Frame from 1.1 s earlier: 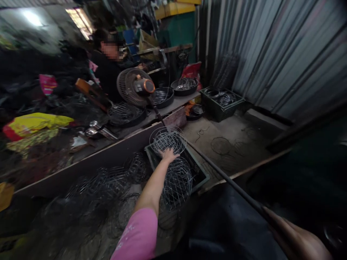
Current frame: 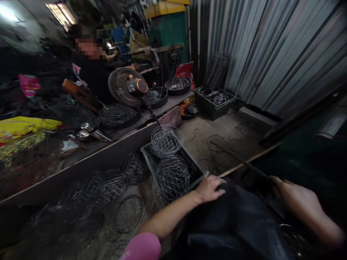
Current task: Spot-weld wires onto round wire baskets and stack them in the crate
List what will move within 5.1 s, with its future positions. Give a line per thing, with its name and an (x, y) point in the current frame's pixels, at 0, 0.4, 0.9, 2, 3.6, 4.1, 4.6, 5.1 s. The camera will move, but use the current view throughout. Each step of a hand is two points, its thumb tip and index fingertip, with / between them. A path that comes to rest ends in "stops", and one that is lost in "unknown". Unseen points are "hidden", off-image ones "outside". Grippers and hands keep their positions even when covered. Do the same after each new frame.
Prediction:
long metal rod: (247, 164) (242, 165) (246, 173) (262, 150) (249, 154) (230, 121) (233, 116) (240, 115)
left hand: (224, 191)/(225, 182) (238, 207)/(238, 199) (242, 197)/(238, 187) (235, 187)/(234, 182) (231, 187)/(231, 181) unknown
right hand: (276, 181)/(271, 177) (269, 182)/(263, 179) (302, 195)/(282, 185) (290, 175)/(288, 172) (266, 182)/(262, 182) (233, 139)/(230, 141) (233, 133)/(230, 136) (249, 156)/(248, 154)

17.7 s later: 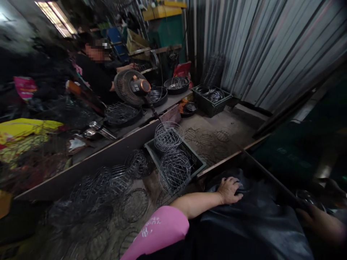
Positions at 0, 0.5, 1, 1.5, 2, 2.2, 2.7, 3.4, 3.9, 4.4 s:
long metal rod: hidden (256, 152) (243, 157) (230, 162) (215, 136) (210, 134) (227, 142) (222, 145) (224, 142) (226, 119)
left hand: (244, 197)/(243, 187) (244, 196)/(244, 186) (242, 195)/(241, 184) (242, 195)/(242, 184) (241, 193)/(240, 184) (240, 192)/(239, 183) (239, 192)/(238, 182) (237, 189)/(235, 175) (237, 187)/(237, 183) (236, 185)/(237, 184)

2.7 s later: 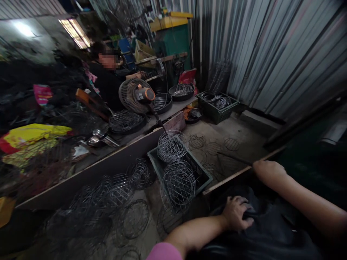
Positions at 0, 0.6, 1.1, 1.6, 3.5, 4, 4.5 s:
long metal rod: (237, 160) (230, 159) (232, 155) (234, 130) (228, 158) (237, 167) (253, 167)
left hand: (253, 224)/(252, 209) (251, 219)/(247, 200) (250, 214)/(250, 208) (248, 210)/(248, 208) (254, 219)/(250, 204) (256, 221)/(252, 208) (256, 222)/(254, 208)
right hand: (260, 169)/(257, 173) (245, 179)/(245, 183) (246, 180)/(243, 180) (251, 164)/(249, 162) (252, 183)/(252, 180) (265, 186)/(259, 178) (275, 189)/(275, 192)

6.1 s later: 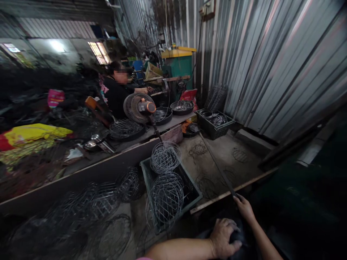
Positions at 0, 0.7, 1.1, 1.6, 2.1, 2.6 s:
long metal rod: (218, 166) (226, 180) (239, 189) (232, 183) (219, 171) (210, 167)
right hand: (234, 196)/(234, 194) (245, 211)/(245, 210) (263, 226)/(264, 222) (260, 214)/(259, 208) (243, 191)/(239, 189) (233, 187)/(229, 181)

